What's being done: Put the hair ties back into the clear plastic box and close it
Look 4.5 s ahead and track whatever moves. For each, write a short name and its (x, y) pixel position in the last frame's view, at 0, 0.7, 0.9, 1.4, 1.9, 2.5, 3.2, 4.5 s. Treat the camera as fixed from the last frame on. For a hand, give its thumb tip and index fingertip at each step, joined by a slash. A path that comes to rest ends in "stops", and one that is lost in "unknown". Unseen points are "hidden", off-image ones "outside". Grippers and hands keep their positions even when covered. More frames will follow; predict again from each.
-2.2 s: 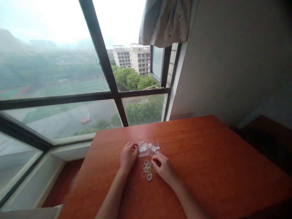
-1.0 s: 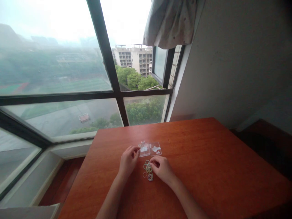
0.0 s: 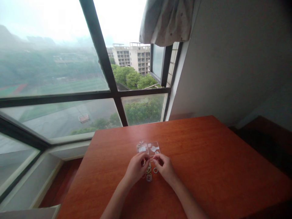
yellow hair tie: (151, 159) (138, 149) (136, 145) (137, 146) hidden hidden hidden hidden
left hand: (148, 161)/(150, 162) (139, 150)/(139, 152) (136, 146)/(135, 148) (137, 147)/(137, 147) (134, 151)/(135, 150) (137, 154)/(138, 149) (140, 153)/(141, 149) (137, 153)/(138, 148)
right hand: (154, 160)/(153, 161) (154, 161)/(152, 159) (154, 161)/(151, 160) (154, 161)/(151, 160) (153, 163)/(150, 163) (151, 165)/(149, 166) stops

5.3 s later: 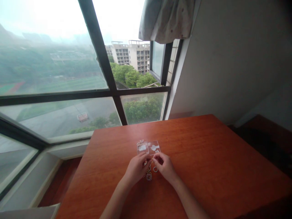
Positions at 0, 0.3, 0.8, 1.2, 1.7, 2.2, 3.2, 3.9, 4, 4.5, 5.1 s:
yellow hair tie: (151, 158) (151, 159) (141, 151) hidden hidden hidden hidden hidden hidden hidden hidden
yellow hair tie: hidden hidden (148, 168) (148, 168) (148, 166) (151, 158) (139, 150) hidden hidden hidden hidden
yellow hair tie: hidden hidden (147, 170) (147, 170) (147, 170) (147, 170) (147, 169) (149, 163) (149, 161) (150, 160) (140, 151)
left hand: (151, 161)/(153, 162) (150, 160)/(151, 161) (141, 152)/(142, 154) (139, 152)/(139, 151) (137, 151)/(138, 148) (149, 161)/(150, 162) (138, 151)/(138, 152) (143, 156)/(144, 158) (147, 159)/(148, 162) (147, 160)/(148, 162) (138, 151)/(138, 154)
right hand: (154, 159)/(154, 162) (153, 160)/(154, 162) (153, 161)/(152, 163) (149, 167)/(148, 166) (150, 166)/(149, 167) (153, 159)/(152, 161) (148, 170)/(149, 170) (151, 163)/(152, 165) (151, 161)/(152, 164) (152, 161)/(152, 163) (151, 174)/(150, 173)

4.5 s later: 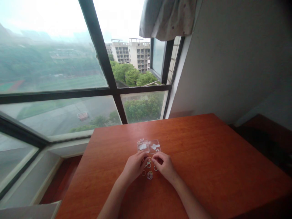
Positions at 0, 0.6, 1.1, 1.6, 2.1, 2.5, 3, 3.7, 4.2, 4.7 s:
yellow hair tie: (150, 158) (140, 150) hidden hidden hidden hidden hidden hidden hidden hidden
yellow hair tie: (150, 174) (150, 174) (149, 172) (152, 160) (151, 158) (140, 149) hidden hidden hidden hidden
left hand: (148, 158)/(148, 160) (138, 150)/(138, 152) (138, 150)/(138, 151) (148, 158)/(149, 159) (150, 159)/(151, 161) (138, 150)/(138, 153) stops
right hand: (152, 159)/(153, 162) (152, 172)/(150, 171) (150, 170)/(151, 170) (153, 158)/(153, 161) (154, 158)/(153, 161) (152, 160)/(152, 163) (152, 164)/(151, 166) (149, 174)/(149, 173) (149, 168)/(149, 168) (149, 169)/(149, 168)

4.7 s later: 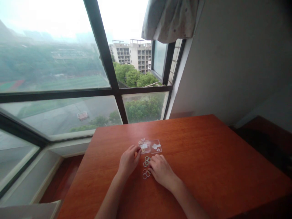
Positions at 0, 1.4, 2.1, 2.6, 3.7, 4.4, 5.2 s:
yellow hair tie: (150, 170) (141, 148) hidden hidden hidden hidden hidden
pale green hair tie: hidden (149, 163) (149, 163) (149, 163) (150, 160) (152, 157) (144, 141)
left hand: (141, 151)/(141, 152) (139, 149)/(140, 148) (138, 149)/(139, 149) (139, 149)/(140, 150) (140, 150)/(141, 150) (150, 157)/(151, 159) (142, 142)/(142, 144)
right hand: (149, 169)/(150, 168) (158, 161)/(156, 162) (154, 165)/(154, 166) (148, 173)/(150, 171) (153, 159)/(152, 160) (154, 155)/(155, 158) (153, 157)/(152, 158)

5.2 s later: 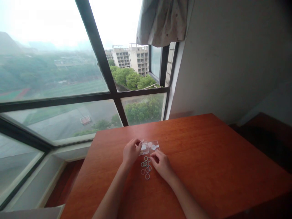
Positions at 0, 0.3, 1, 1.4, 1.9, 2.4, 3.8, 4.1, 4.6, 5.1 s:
pale green hair tie: hidden hidden hidden hidden hidden hidden (149, 160) (150, 160) (150, 159) (141, 145)
left hand: (140, 144)/(141, 145) (139, 149)/(139, 151) (139, 153)/(139, 155) (139, 154)/(140, 156) (146, 158)/(147, 159) (146, 159)/(148, 159) (140, 153)/(142, 154) (144, 158)/(146, 158) (147, 161)/(148, 162) (140, 149)/(141, 150)
right hand: (152, 158)/(151, 159) (150, 159)/(150, 161) (148, 165)/(147, 164) (148, 165)/(147, 165) (150, 158)/(151, 160) stops

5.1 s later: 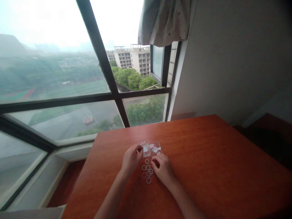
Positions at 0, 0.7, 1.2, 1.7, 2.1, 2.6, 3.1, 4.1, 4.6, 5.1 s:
pale green hair tie: (147, 161) (147, 161) (147, 163) (149, 163) (149, 159) (144, 153) (146, 145) hidden hidden hidden
pale green hair tie: (148, 167) (148, 167) (148, 167) (148, 167) (148, 167) (148, 167) (148, 167) (148, 167) (148, 168) (149, 161)
left hand: (142, 151)/(143, 152) (139, 153)/(140, 154) (141, 157)/(143, 159) (143, 159)/(145, 161) (147, 160)/(147, 161) (143, 155)/(144, 156) (144, 145)/(145, 146) (140, 156)/(142, 156) (140, 156)/(142, 156) (147, 161)/(147, 163)
right hand: (154, 162)/(152, 163) (152, 161)/(151, 163) (150, 161)/(150, 163) (150, 163)/(151, 164) (152, 160)/(152, 162) (154, 162)/(152, 164) (153, 164)/(151, 166) (151, 169)/(151, 168) (150, 166)/(149, 167) (152, 161)/(152, 163)

